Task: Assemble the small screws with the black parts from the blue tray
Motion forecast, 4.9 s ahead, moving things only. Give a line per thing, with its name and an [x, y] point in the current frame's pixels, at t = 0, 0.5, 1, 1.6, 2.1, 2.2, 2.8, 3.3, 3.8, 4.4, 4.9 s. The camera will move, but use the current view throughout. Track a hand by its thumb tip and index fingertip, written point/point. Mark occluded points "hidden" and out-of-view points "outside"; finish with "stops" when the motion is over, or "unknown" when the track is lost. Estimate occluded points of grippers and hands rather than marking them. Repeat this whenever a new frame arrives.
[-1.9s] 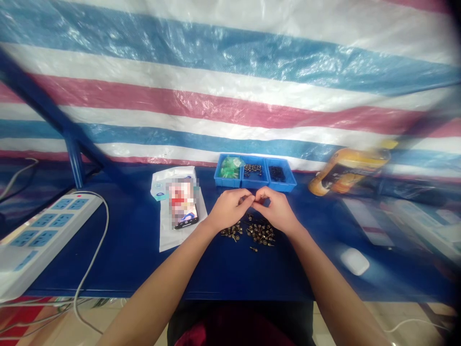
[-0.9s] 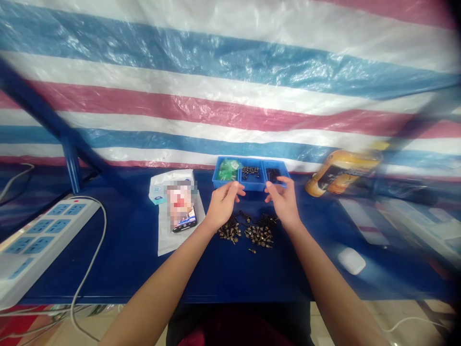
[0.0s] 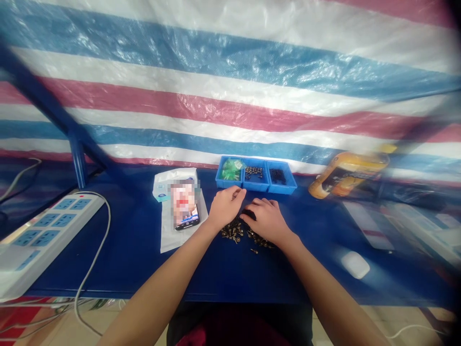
small screw with black part: hidden hidden [250, 203] [251, 197] [251, 195] [252, 195] [251, 193] [248, 192] [250, 193] stops
left hand: [245, 191]/[244, 199] [247, 192]/[246, 199] [246, 189]/[245, 196] [253, 199]/[254, 203] [253, 195]/[254, 201] [253, 195]/[253, 200] [250, 193]/[251, 196] [246, 186]/[244, 192] [245, 185]/[241, 190] [253, 193]/[252, 198] [251, 190]/[249, 196]
right hand: [242, 215]/[245, 214] [248, 210]/[245, 214] [253, 202]/[248, 203] [255, 199]/[249, 201] [252, 199]/[250, 195] [251, 199]/[251, 194] [250, 199]/[248, 191] [254, 194]/[255, 198] [279, 180]/[278, 185] [255, 195]/[253, 195] [253, 197]/[254, 199]

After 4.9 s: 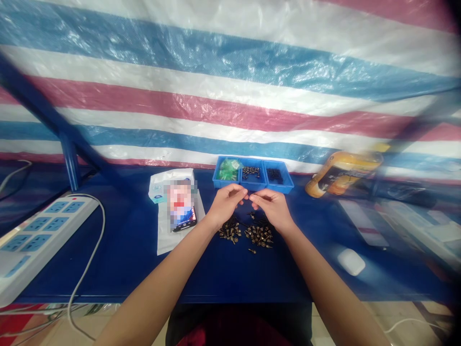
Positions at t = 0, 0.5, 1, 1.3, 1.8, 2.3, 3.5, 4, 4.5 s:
left hand: [249, 190]/[247, 196] [246, 188]/[243, 194] [248, 192]/[245, 197] [246, 193]/[246, 198] [244, 190]/[243, 193] [247, 192]/[246, 195] [251, 198]/[253, 194] [251, 202]/[253, 195] [243, 193]/[245, 193]
right hand: [251, 196]/[251, 199] [254, 191]/[253, 202] [246, 202]/[247, 205] [248, 204]/[246, 204] [252, 196]/[252, 204] [258, 191]/[256, 189] [254, 194]/[257, 204] [251, 197]/[253, 205] [270, 184]/[270, 187]

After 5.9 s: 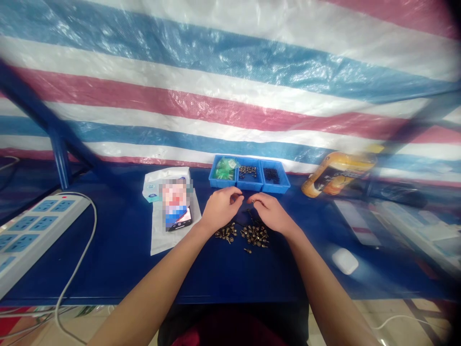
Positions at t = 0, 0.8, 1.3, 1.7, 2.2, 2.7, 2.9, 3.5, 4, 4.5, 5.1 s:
right hand: [256, 202]/[247, 204] [251, 196]/[248, 197] [252, 193]/[255, 207] [257, 192]/[254, 191] [247, 210]/[245, 212] [252, 195]/[256, 202] [258, 189]/[262, 203] [257, 214]/[256, 213] [250, 231]/[252, 221] [248, 227]/[247, 223] [247, 221]/[244, 223]

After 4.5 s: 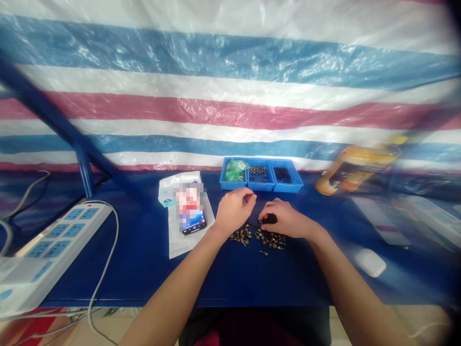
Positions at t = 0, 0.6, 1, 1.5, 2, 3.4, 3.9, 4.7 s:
small screw with black part: hidden hidden [256, 220] [261, 198] [260, 196] [261, 196] [263, 196] hidden
left hand: [254, 197]/[256, 199] [257, 199]/[258, 200] [257, 200]/[258, 201] [263, 199]/[265, 201] [262, 198]/[261, 198] [262, 202]/[262, 201] [263, 201]/[261, 192] [250, 188]/[250, 186]
right hand: [263, 228]/[262, 224] [261, 222]/[258, 224] [259, 222]/[254, 222] [263, 202]/[258, 201] [263, 201]/[256, 196] [264, 196]/[268, 208] [264, 194]/[269, 209] [257, 228]/[258, 226]

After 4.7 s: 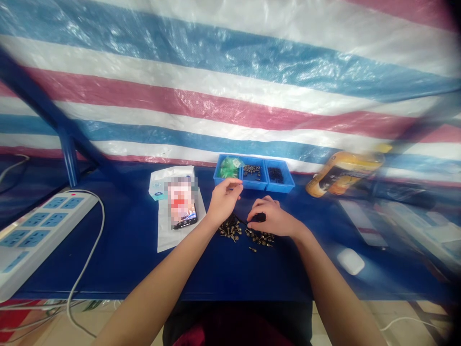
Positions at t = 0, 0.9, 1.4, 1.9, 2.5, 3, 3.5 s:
small screw with black part: hidden hidden hidden [239, 218] [251, 196] stops
left hand: [243, 186]/[243, 184] [241, 186]/[243, 186] [241, 186]/[243, 186] [243, 187]/[244, 188] [253, 193]/[255, 198] [252, 193]/[247, 191] [256, 198]/[254, 193]
right hand: [247, 226]/[248, 224] [236, 233]/[238, 235] [237, 227]/[238, 232] [241, 220]/[240, 221] [252, 200]/[249, 199] [256, 193]/[254, 200] [256, 192]/[255, 205]

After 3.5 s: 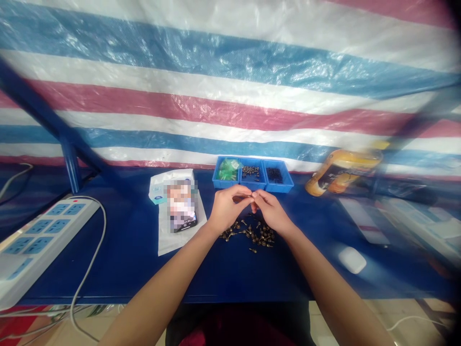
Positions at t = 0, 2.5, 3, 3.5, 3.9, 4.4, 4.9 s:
right hand: [254, 193]/[254, 206] [253, 198]/[246, 199] [259, 189]/[261, 185] [243, 230]/[246, 227] [240, 222]/[245, 227] [250, 228]/[245, 230] [246, 227]/[244, 228]

